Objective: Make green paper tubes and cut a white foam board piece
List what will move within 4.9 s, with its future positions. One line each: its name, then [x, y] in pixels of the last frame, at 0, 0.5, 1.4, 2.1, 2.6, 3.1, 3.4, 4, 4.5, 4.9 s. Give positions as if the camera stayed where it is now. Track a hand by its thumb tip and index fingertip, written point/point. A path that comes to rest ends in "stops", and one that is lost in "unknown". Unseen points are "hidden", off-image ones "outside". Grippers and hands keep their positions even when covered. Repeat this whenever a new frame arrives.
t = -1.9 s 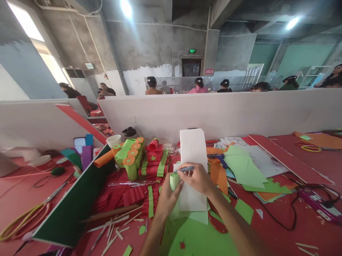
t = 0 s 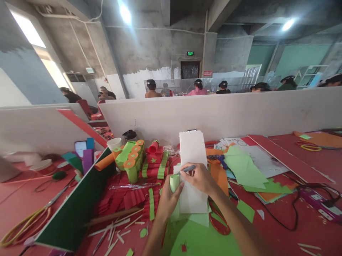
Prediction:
white foam board piece: [193, 171] [192, 172] [184, 168] [233, 152] [229, 152] [230, 154] [227, 160] [226, 171] stops
light green paper tube: [174, 187] [174, 187] [172, 194] [169, 183] [174, 195] [174, 195] [174, 195] [169, 188] [207, 172] [210, 176]
blue-gray pen: [189, 169] [189, 169] [216, 171] [253, 168] [251, 168] [251, 166] [246, 165] [238, 168] [211, 180] [214, 182]
left hand: [183, 183]/[180, 180] [182, 183]/[180, 181] [177, 179]/[173, 175] [167, 182]/[164, 173] [203, 176]/[204, 177] unknown
right hand: [184, 173]/[181, 174] [185, 173]/[183, 174] [207, 169]/[204, 164] [244, 162]/[242, 158] [243, 162]/[241, 158] [243, 162]/[242, 158] [239, 164]/[239, 160] [231, 165]/[231, 160] [202, 178]/[201, 165] [203, 180]/[204, 168]

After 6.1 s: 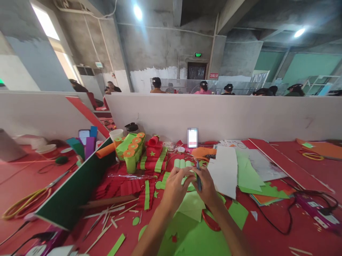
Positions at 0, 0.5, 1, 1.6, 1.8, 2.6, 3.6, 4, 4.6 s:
light green paper tube: [192, 177] [191, 176] [191, 176] [191, 176] [191, 175] [198, 174] [180, 193] stops
blue-gray pen: [199, 179] [199, 177] [198, 178] [198, 177] [198, 177] [207, 180] [194, 189] [197, 186] [198, 186]
thin wooden stick: hidden hidden hidden hidden hidden [179, 164] [182, 182] stops
left hand: [192, 177]/[193, 168] [192, 177]/[194, 168] [192, 177]/[193, 168] [191, 176]/[193, 168] [191, 177]/[193, 168] [181, 168]/[179, 162] [177, 184]/[177, 183] [176, 184]/[179, 183] [185, 197]/[182, 178]
right hand: [194, 179]/[191, 168] [193, 178]/[192, 167] [194, 178]/[191, 167] [194, 178]/[191, 167] [194, 178]/[190, 167] [194, 180]/[196, 166] [183, 195]/[182, 175] [187, 187]/[184, 183] [189, 186]/[186, 185]

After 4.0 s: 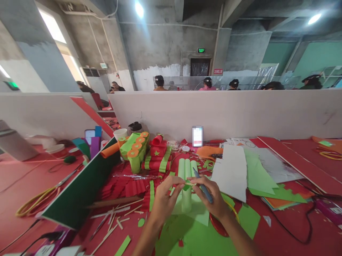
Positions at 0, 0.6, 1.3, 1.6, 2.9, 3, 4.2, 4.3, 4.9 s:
light green paper tube: [186, 197] [187, 195] [186, 192] [186, 191] [184, 193] [185, 193] [184, 190] stops
blue-gray pen: [204, 188] [205, 188] [205, 189] [205, 188] [203, 189] [203, 189] [203, 190] [204, 189] [213, 178]
left hand: [182, 185]/[185, 185] [192, 200]/[188, 179] [198, 199]/[192, 182] [197, 194]/[192, 184] [189, 190]/[189, 186] [188, 190]/[189, 187] [186, 186]/[188, 189] stops
right hand: [194, 189]/[190, 185] [195, 188]/[192, 187] [195, 188]/[192, 187] [195, 187]/[191, 186] [193, 189]/[190, 189] [193, 189]/[190, 188] [192, 189]/[190, 189] [192, 189]/[189, 189] [207, 179]/[200, 177]

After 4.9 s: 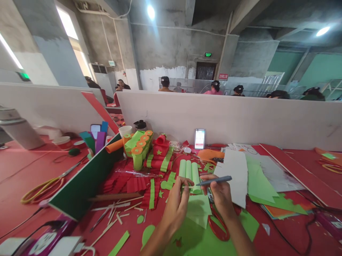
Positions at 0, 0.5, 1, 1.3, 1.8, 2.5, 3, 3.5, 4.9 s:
light green paper tube: [184, 190] hidden hidden hidden hidden [181, 207] hidden hidden [172, 182]
blue-gray pen: [215, 181] [212, 182] [210, 183] [210, 182] [211, 184] [192, 194] [213, 182] [212, 183] [217, 184]
thin wooden stick: [188, 187] [190, 187] [190, 187] [190, 187] [189, 187] [178, 169] hidden hidden hidden
left hand: [188, 185]/[190, 190] [188, 186]/[189, 189] [188, 186]/[190, 189] [188, 186]/[190, 190] [188, 186]/[190, 190] [180, 169]/[181, 171] [189, 181]/[188, 183] [188, 180]/[190, 182] [192, 186]/[194, 188]
right hand: [209, 182]/[201, 179] [199, 184]/[196, 185] [198, 185]/[195, 186] [198, 184]/[195, 186] [198, 185]/[196, 188] [181, 201]/[187, 195] [207, 178]/[208, 178] [208, 182]/[204, 178] [220, 187]/[214, 184]

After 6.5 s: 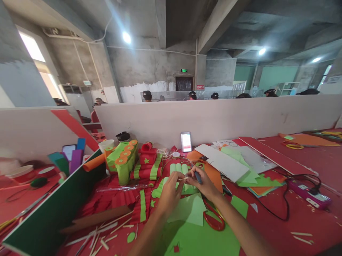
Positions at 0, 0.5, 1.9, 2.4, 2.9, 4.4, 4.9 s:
blue-gray pen: [198, 177] [201, 169] [206, 168] hidden hidden hidden hidden
orange zigzag-edged paper: [214, 177] [214, 177] [214, 177] [214, 177] [214, 177] [212, 165] [213, 176]
left hand: [184, 180]/[186, 181] [182, 178]/[182, 179] [178, 174]/[177, 175] [183, 178]/[182, 180] stops
right hand: [187, 180]/[194, 178] [198, 166]/[192, 169] [198, 170]/[195, 168] [211, 183]/[199, 175] [209, 181]/[207, 182] [222, 170]/[219, 169] [227, 185]/[222, 183]

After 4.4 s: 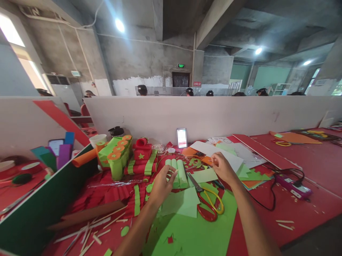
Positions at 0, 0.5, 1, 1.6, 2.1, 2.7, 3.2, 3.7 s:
orange zigzag-edged paper: [207, 161] [207, 171] [207, 162] [210, 164] [210, 165] hidden hidden hidden
teal-handled pliers: hidden hidden hidden hidden hidden [222, 176] [207, 168] [210, 178]
right hand: [216, 166]/[213, 164] [220, 179]/[215, 177] [208, 173]/[209, 176] [208, 178]/[207, 167] [213, 175]/[210, 170] [224, 181]/[218, 174] [207, 161]/[201, 158] [208, 181]/[205, 177]

